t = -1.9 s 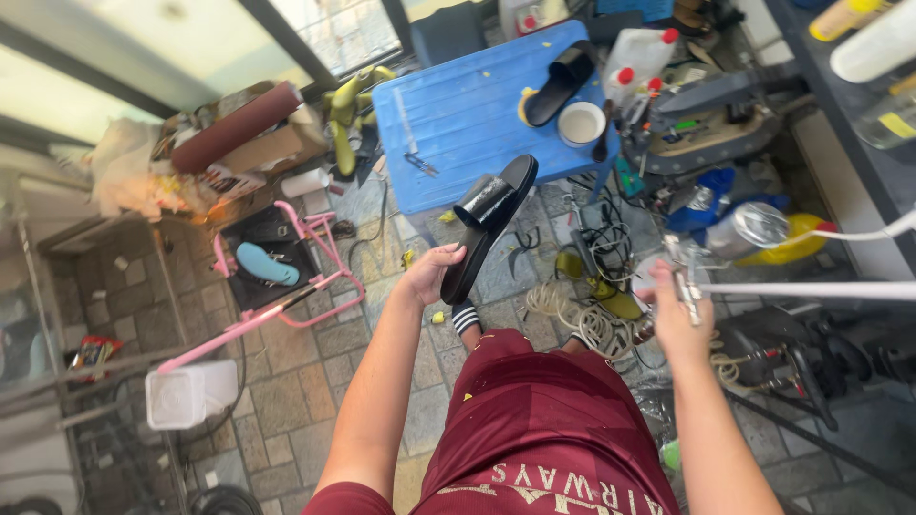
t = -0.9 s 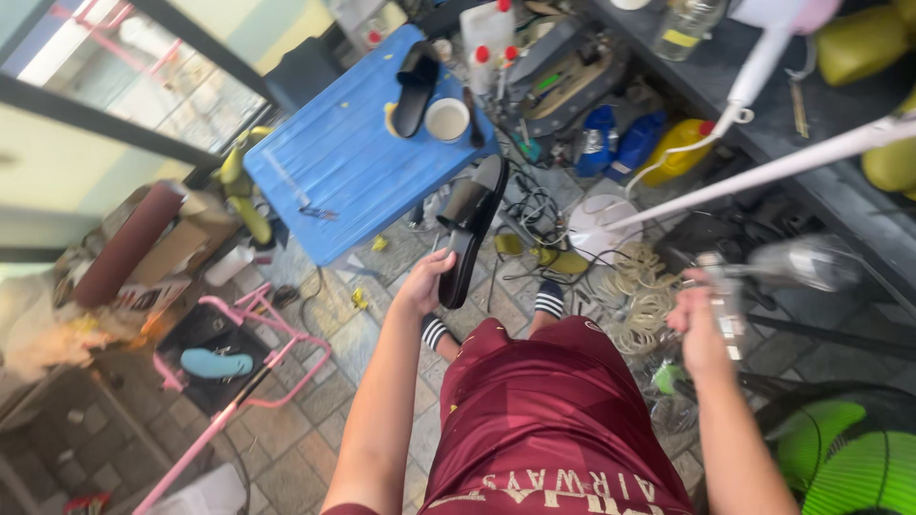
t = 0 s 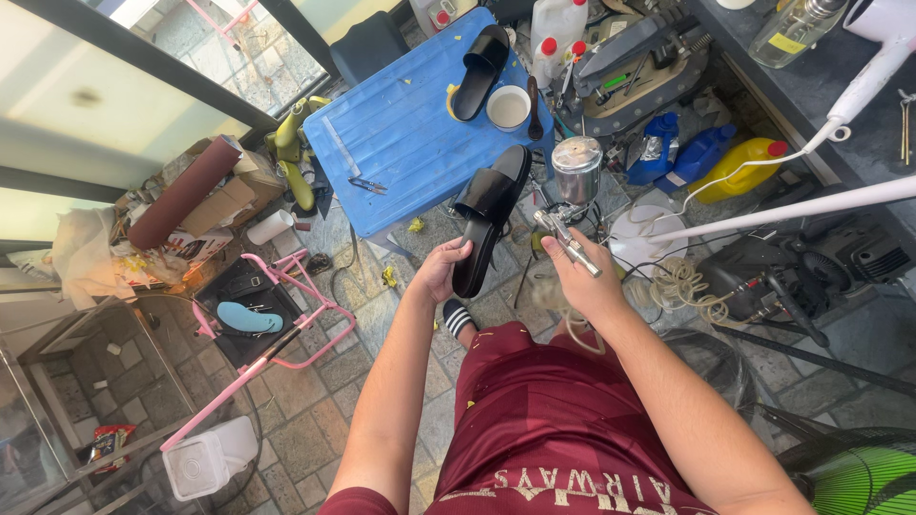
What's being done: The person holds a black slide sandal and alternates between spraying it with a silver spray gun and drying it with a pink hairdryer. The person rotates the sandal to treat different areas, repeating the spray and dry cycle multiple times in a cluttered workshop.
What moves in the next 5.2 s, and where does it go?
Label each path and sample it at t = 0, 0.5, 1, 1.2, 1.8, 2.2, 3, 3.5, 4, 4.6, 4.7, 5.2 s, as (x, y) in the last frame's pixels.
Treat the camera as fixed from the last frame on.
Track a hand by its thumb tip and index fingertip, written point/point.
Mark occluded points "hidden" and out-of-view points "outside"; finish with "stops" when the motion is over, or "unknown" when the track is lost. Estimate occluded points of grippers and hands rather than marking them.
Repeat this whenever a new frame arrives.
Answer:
black slide sandal: (490, 219) (501, 226) (481, 210) (483, 210) (488, 219) (503, 222) (489, 224) (473, 226) (423, 246) (423, 249) (422, 249) (398, 248)
silver spray gun: (567, 222) (661, 227) outside outside outside outside outside outside hidden hidden hidden hidden
pink hairdryer: (890, 27) (890, 27) (890, 27) (890, 27) (890, 27) (890, 27) (890, 27) (890, 27) (701, 141) (510, 257) (494, 255) (409, 278)
left hand: (470, 242)/(481, 239) (478, 248)/(485, 238) (468, 231)/(471, 224) (468, 229)/(475, 225) (473, 235)/(480, 232) (486, 239)/(492, 236) (470, 240)/(475, 234) (456, 249)/(452, 233) (401, 288)/(389, 266) (391, 289)/(386, 265) (388, 292)/(386, 270) (370, 292)/(367, 270)
right hand: (546, 239)/(553, 252) (639, 253)/(650, 256) outside outside outside (892, 350)/(912, 360) (877, 314)/(900, 343) (704, 169)/(723, 159) (780, 161)/(820, 142) (538, 276)/(549, 251) (513, 279)/(524, 263) (461, 290)/(465, 249)

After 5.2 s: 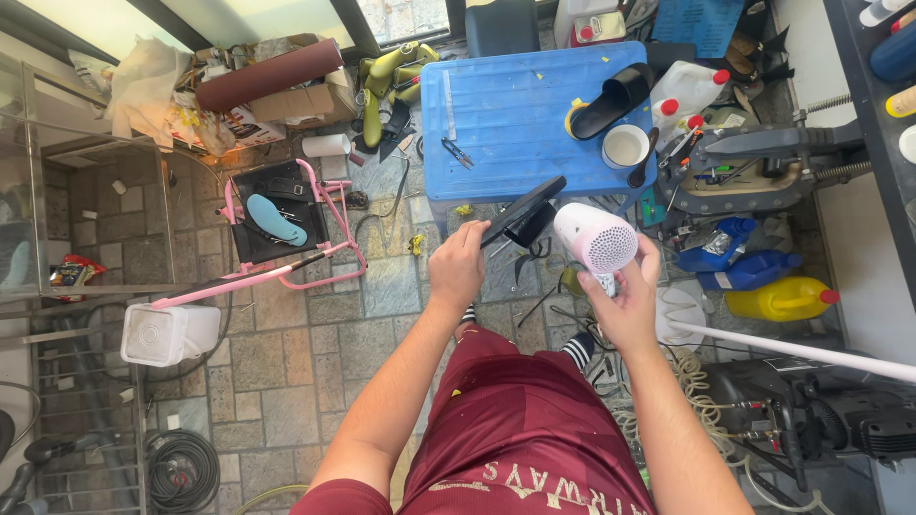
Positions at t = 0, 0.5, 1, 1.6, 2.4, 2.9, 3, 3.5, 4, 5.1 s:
black slide sandal: (524, 216) (504, 206) (502, 203) (503, 207) (503, 199) stops
pink hairdryer: (595, 242) (595, 235) (578, 218) (559, 221) (556, 219) (551, 218) (538, 221) (558, 215) (558, 216) (528, 222)
left hand: (474, 246)/(485, 224) (463, 241)/(465, 215) (461, 236)/(468, 215) (464, 238)/(472, 218) (464, 231)/(472, 211) stops
right hand: (583, 278)/(604, 242) (570, 262)/(581, 240) (561, 247)/(565, 232) (546, 254)/(549, 244) (542, 256)/(549, 246) (538, 250)/(548, 233) (529, 258)/(534, 246) (546, 248)/(553, 231) (543, 251)/(553, 232) (521, 260)/(526, 245)

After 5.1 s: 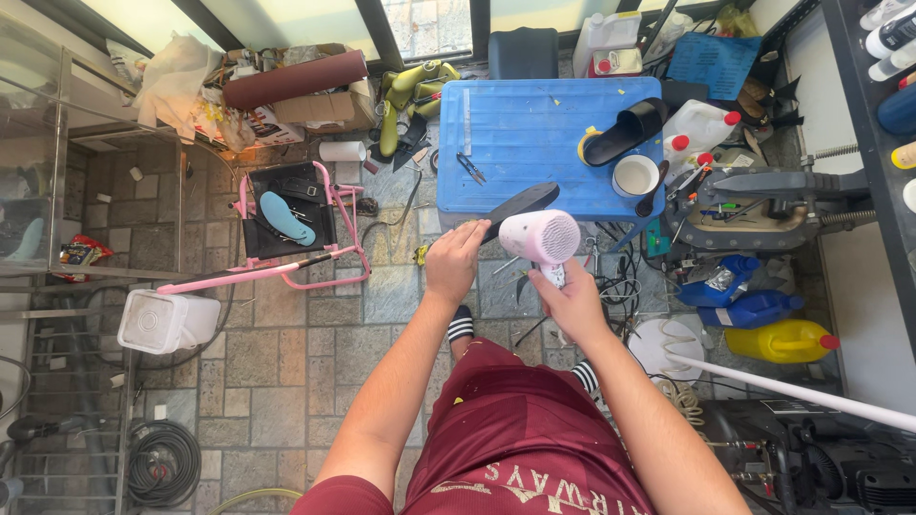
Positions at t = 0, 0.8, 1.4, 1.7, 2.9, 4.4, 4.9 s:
black slide sandal: (518, 209) (513, 211) (508, 216) (505, 218) (507, 226) (506, 247) (508, 249)
pink hairdryer: (540, 239) (561, 235) (566, 223) (562, 224) (583, 222) (582, 222) (576, 225)
left hand: (475, 240)/(485, 220) (469, 243)/(478, 220) (479, 245)/(474, 222) (478, 246)/(474, 224) (482, 253)/(475, 227) (487, 267)/(479, 245) (487, 271)/(482, 250)
right hand: (534, 274)/(540, 260) (553, 265)/(564, 246) (555, 258)/(564, 238) (552, 259)/(559, 245) (566, 258)/(573, 243) (572, 259)/(575, 243) (574, 265)/(578, 246)

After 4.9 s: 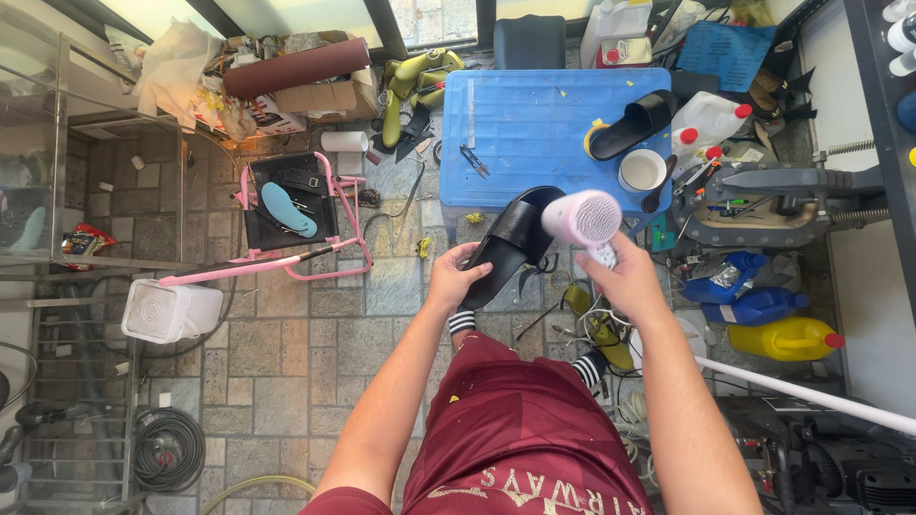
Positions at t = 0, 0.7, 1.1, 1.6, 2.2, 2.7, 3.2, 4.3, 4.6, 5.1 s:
pink hairdryer: (581, 222) (585, 227) (559, 254) (571, 242) (591, 232) (582, 240) (571, 242) (604, 239) (571, 261) (586, 249)
right hand: (578, 262)/(583, 243) (576, 263)/(583, 245) (561, 290)/(561, 276) (565, 272)/(572, 253) (580, 267)/(586, 252) (575, 274)/(581, 256) (565, 276)/(572, 257) (586, 271)/(593, 258) (573, 293)/(574, 278) (576, 283)/(579, 271)

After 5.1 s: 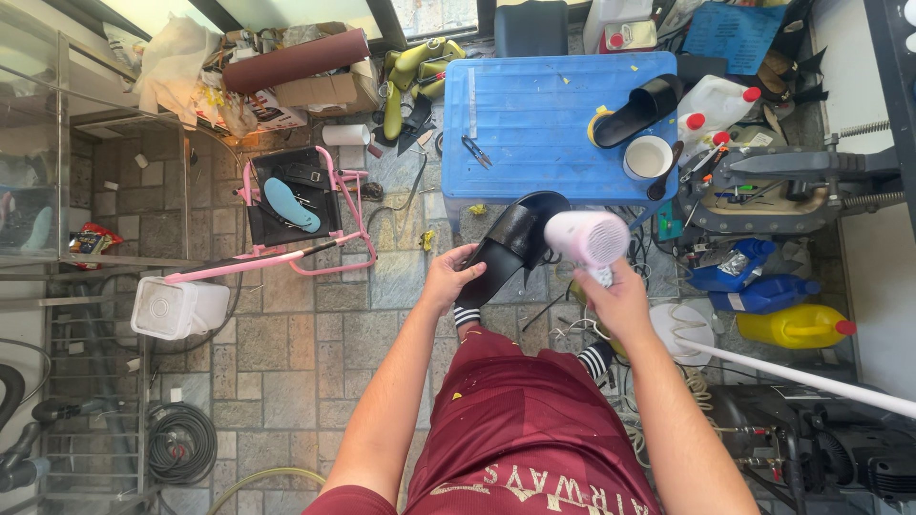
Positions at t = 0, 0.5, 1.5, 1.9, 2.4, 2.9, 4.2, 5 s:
black slide sandal: (510, 246) (510, 249) (519, 266) (511, 269) (508, 266) (509, 261) (510, 257) (516, 254)
left hand: (484, 265)/(482, 246) (483, 269)/(483, 249) (491, 279)/(496, 269) (480, 269)/(493, 271) (478, 268)/(488, 269) (484, 273)/(494, 271) (486, 271)/(498, 274) (497, 276)/(497, 263)
right hand: (577, 275)/(580, 262) (581, 271)/(587, 257) (589, 267)/(599, 250) (589, 278)/(589, 268) (586, 277)/(588, 265) (584, 278)/(588, 265) (586, 268)/(594, 251) (589, 265)/(592, 254)

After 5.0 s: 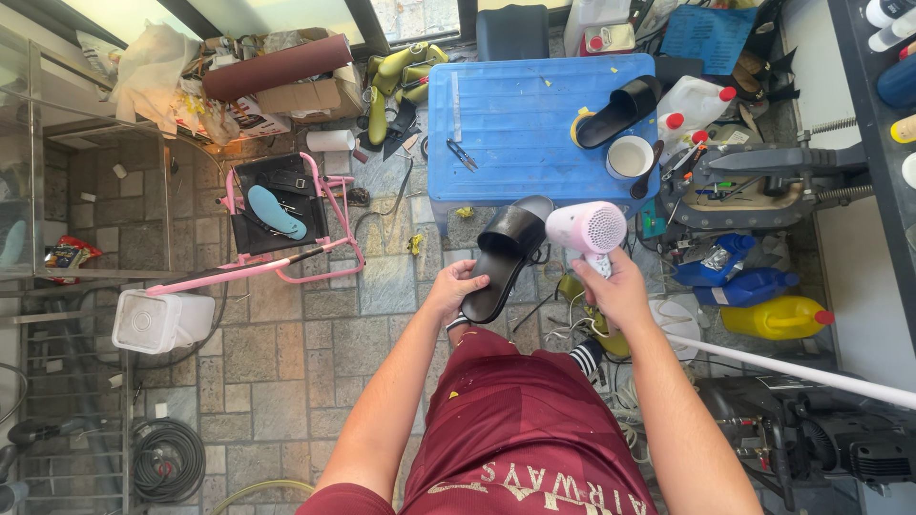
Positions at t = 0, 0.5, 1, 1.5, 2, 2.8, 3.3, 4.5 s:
pink hairdryer: (585, 230) (570, 239) (581, 230) (554, 258) (584, 237) (577, 243) (590, 241) (564, 246)
right hand: (577, 264)/(580, 253) (568, 274)/(565, 262) (570, 264)/(575, 248) (556, 295)/(553, 280) (576, 270)/(582, 255) (574, 280)/(571, 269) (579, 275)/(584, 261) (567, 284)/(566, 275)

